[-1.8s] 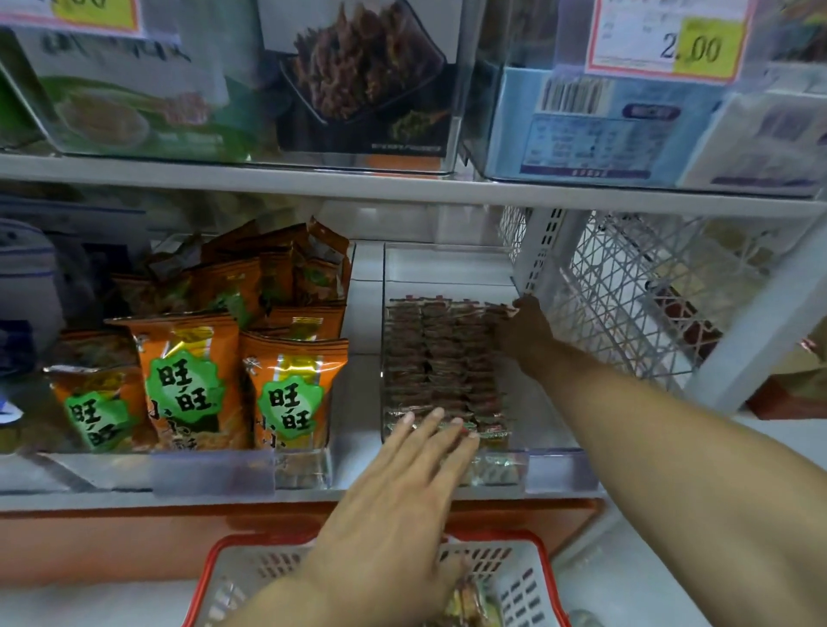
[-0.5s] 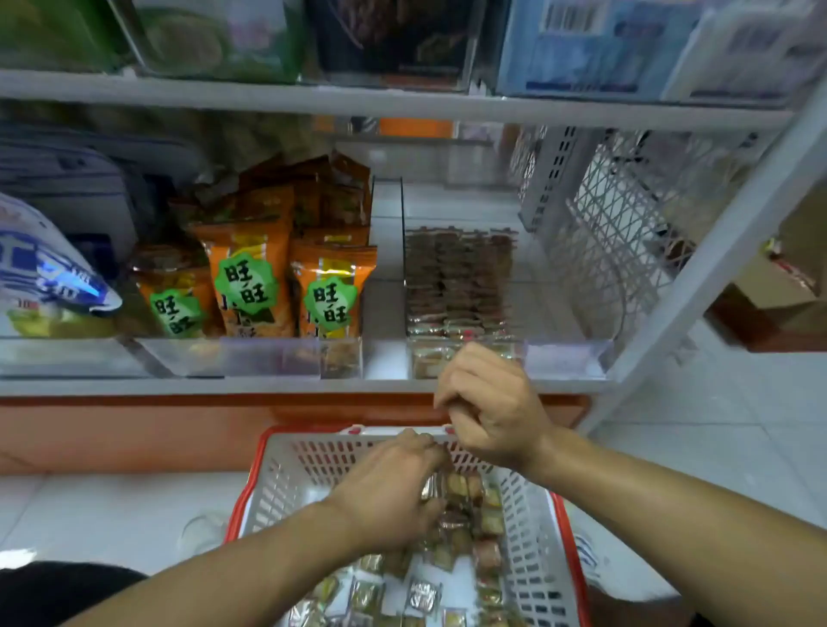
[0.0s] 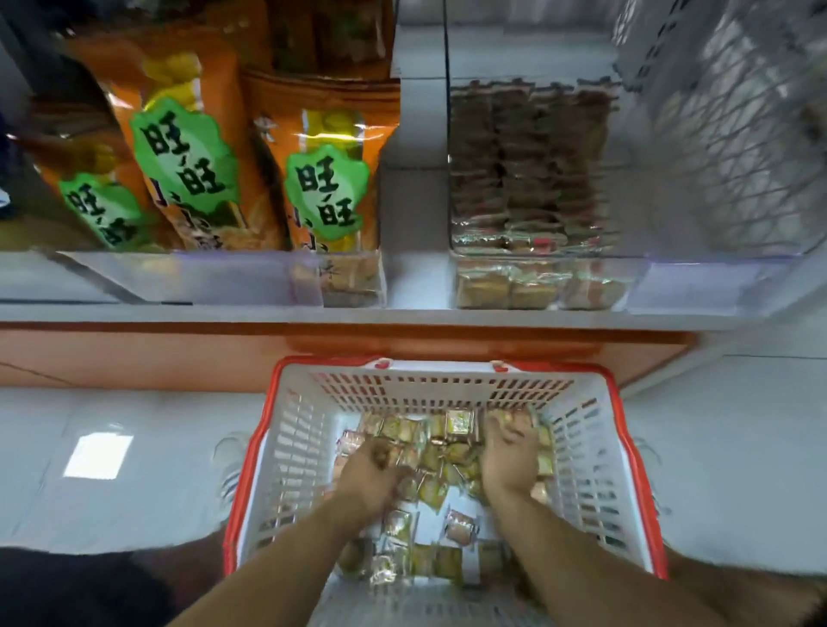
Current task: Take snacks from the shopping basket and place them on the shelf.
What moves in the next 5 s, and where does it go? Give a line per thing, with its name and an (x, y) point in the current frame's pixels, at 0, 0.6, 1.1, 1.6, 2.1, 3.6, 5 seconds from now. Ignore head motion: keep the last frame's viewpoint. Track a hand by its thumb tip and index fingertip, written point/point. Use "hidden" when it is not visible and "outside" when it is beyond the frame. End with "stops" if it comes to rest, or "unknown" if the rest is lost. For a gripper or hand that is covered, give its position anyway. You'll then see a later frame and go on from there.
bunch of small wrapped biscuits: hidden (488, 424) (493, 426) (489, 458) (520, 343) (540, 255) (519, 407)
bunch of small wrapped biscuits: hidden hidden hidden hidden (463, 445) (452, 355) (415, 327)
left hand: (405, 478)/(393, 457) (458, 414)/(428, 411) (467, 445)/(452, 428) (412, 469)/(429, 456) (457, 302)/(549, 379) (450, 368)/(471, 281) (480, 340)/(496, 271)
right hand: (487, 413)/(503, 417) (486, 409)/(481, 418) (497, 418)/(488, 422) (482, 451)/(474, 447) (499, 308)/(495, 270) (536, 282)/(548, 209) (549, 453)/(485, 324)

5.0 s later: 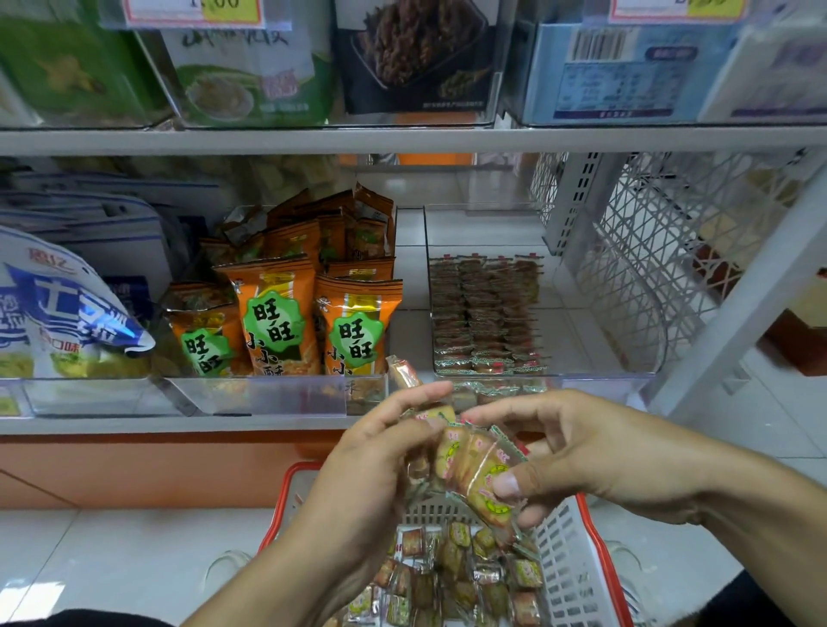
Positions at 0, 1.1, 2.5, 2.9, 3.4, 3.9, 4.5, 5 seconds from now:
bunch of small wrapped biscuits: (478, 468) (542, 287) hidden hidden hidden hidden hidden hidden
bunch of small wrapped biscuits: (416, 420) (480, 366) (437, 403) (441, 408) (451, 388) (456, 405) (447, 394) (444, 399)
left hand: (452, 426)/(460, 388) (489, 370)/(511, 352) (430, 438)/(458, 363) (435, 461)/(463, 366) (443, 427)/(451, 351) (410, 437)/(406, 377) (403, 379)/(382, 368) (408, 371)/(398, 371)
right hand: (497, 496)/(458, 420) (536, 302)/(542, 274) (477, 384)/(468, 371) (461, 407)/(458, 368) (458, 395)/(450, 375) (485, 406)/(457, 383) (477, 409)/(457, 381) (448, 405)/(417, 380)

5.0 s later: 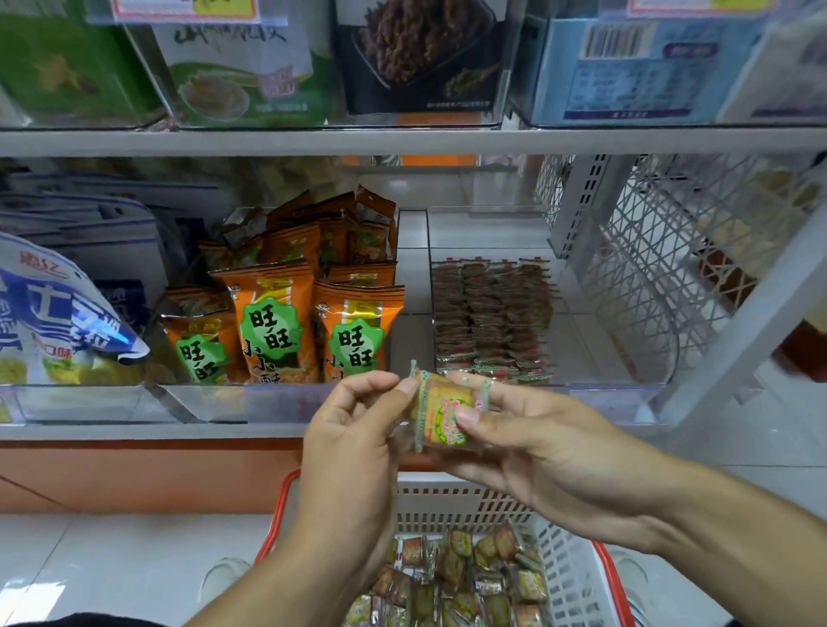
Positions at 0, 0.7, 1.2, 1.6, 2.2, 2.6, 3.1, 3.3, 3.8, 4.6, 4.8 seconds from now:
bunch of small wrapped biscuits: (447, 412) (555, 318) hidden hidden hidden hidden hidden hidden hidden hidden hidden
bunch of small wrapped biscuits: hidden hidden hidden hidden hidden hidden (450, 580) (449, 586) (452, 580) (485, 409) (480, 395)
left hand: (410, 383)/(399, 382) (513, 481)/(524, 391) (508, 484)/(525, 412) (513, 478)/(526, 415) outside (408, 624)/(404, 547) (456, 620)/(447, 561) (448, 604)/(442, 570) (418, 581)/(429, 576) (465, 426)/(487, 413) (449, 390)/(446, 370)
right hand: (451, 419)/(419, 391) (544, 327)/(538, 298) (540, 317)/(563, 276) (547, 323)/(554, 275) (516, 616)/(494, 606) (486, 617)/(473, 538) (463, 607)/(448, 558) (455, 615)/(443, 585) (457, 605)/(448, 563) (470, 438)/(480, 356) (504, 419)/(488, 358)

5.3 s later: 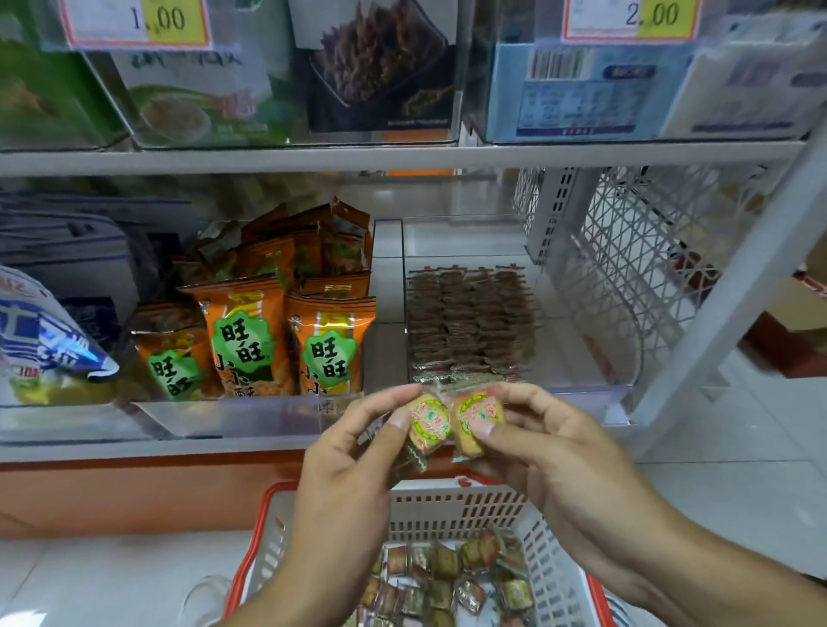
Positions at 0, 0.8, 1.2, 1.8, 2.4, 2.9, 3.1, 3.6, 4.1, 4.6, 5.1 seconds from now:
bunch of small wrapped biscuits: (452, 421) (457, 440) (457, 452) (476, 391) (534, 336) hidden hidden hidden hidden hidden hidden
left hand: (405, 416)/(422, 391) (435, 436)/(450, 381) (435, 374)/(446, 366) (422, 353)/(468, 379) (497, 493)/(488, 403) (496, 507)/(490, 432) (497, 510)/(490, 428) outside/(395, 601) (408, 608)/(435, 547) (431, 578)/(440, 549) (434, 570)/(426, 568)
right hand: (480, 432)/(468, 400) (485, 484)/(465, 419) (454, 494)/(434, 407) (496, 414)/(462, 358) (525, 354)/(530, 302) (544, 356)/(537, 302) (541, 362)/(536, 323) (478, 539)/(458, 527) (484, 590)/(481, 530) (491, 583)/(470, 528) (478, 570)/(462, 552)

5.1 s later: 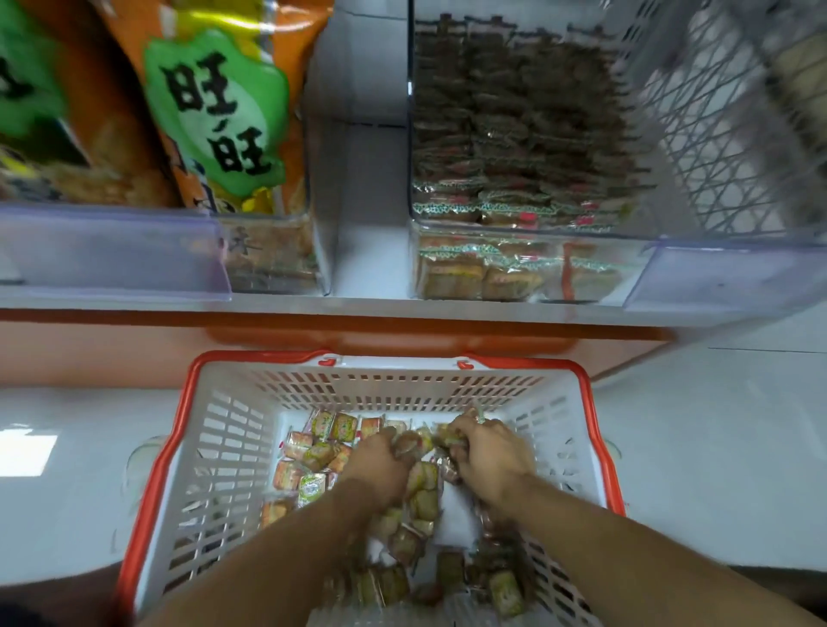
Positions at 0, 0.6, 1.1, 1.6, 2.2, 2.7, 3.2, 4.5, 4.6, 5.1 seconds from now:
bunch of small wrapped biscuits: (442, 442) (446, 394) (393, 344) (349, 379) (351, 381) (397, 381) (430, 385) (424, 341) (428, 340) (782, 116)
pair of small wrapped biscuits: hidden hidden hidden hidden hidden hidden (359, 263) (319, 205) (316, 197) (458, 226)
left hand: (414, 447)/(404, 442) (423, 360)/(491, 387) (370, 275)/(444, 308) (340, 258)/(424, 329) (330, 258)/(388, 302) (365, 235)/(468, 295) (357, 232)/(411, 260) (284, 117)/(348, 173) (276, 118)/(348, 162) (448, 173)/(486, 214)
right hand: (463, 448)/(446, 429) (467, 503)/(403, 423) (409, 476)/(257, 351) (484, 434)/(343, 402) unknown

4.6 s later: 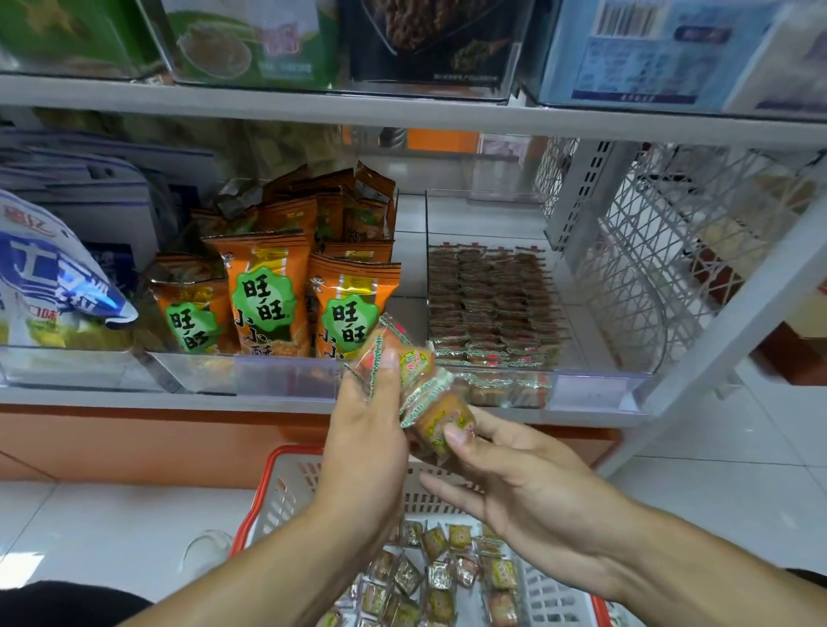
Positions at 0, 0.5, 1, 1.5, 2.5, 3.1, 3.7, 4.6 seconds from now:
bunch of small wrapped biscuits: (437, 414) (590, 319) (561, 340) hidden hidden hidden hidden hidden
pair of small wrapped biscuits: (394, 358) (449, 367) (456, 373) (463, 371) (474, 353) (475, 376) (582, 353) (569, 356)
left hand: (392, 342)/(403, 340) (443, 351)/(462, 360) (447, 352)/(470, 367) (459, 353)/(486, 359) (465, 397)/(440, 331) (474, 410)/(461, 316) (504, 456)/(509, 365) (505, 463)/(513, 383)
right hand: (439, 437)/(415, 407) (571, 339)/(578, 303) (566, 365)/(556, 350) (469, 416)/(469, 355) (511, 346)/(494, 305) (475, 382)/(461, 369) (586, 357)/(566, 340) (561, 372)/(566, 373)

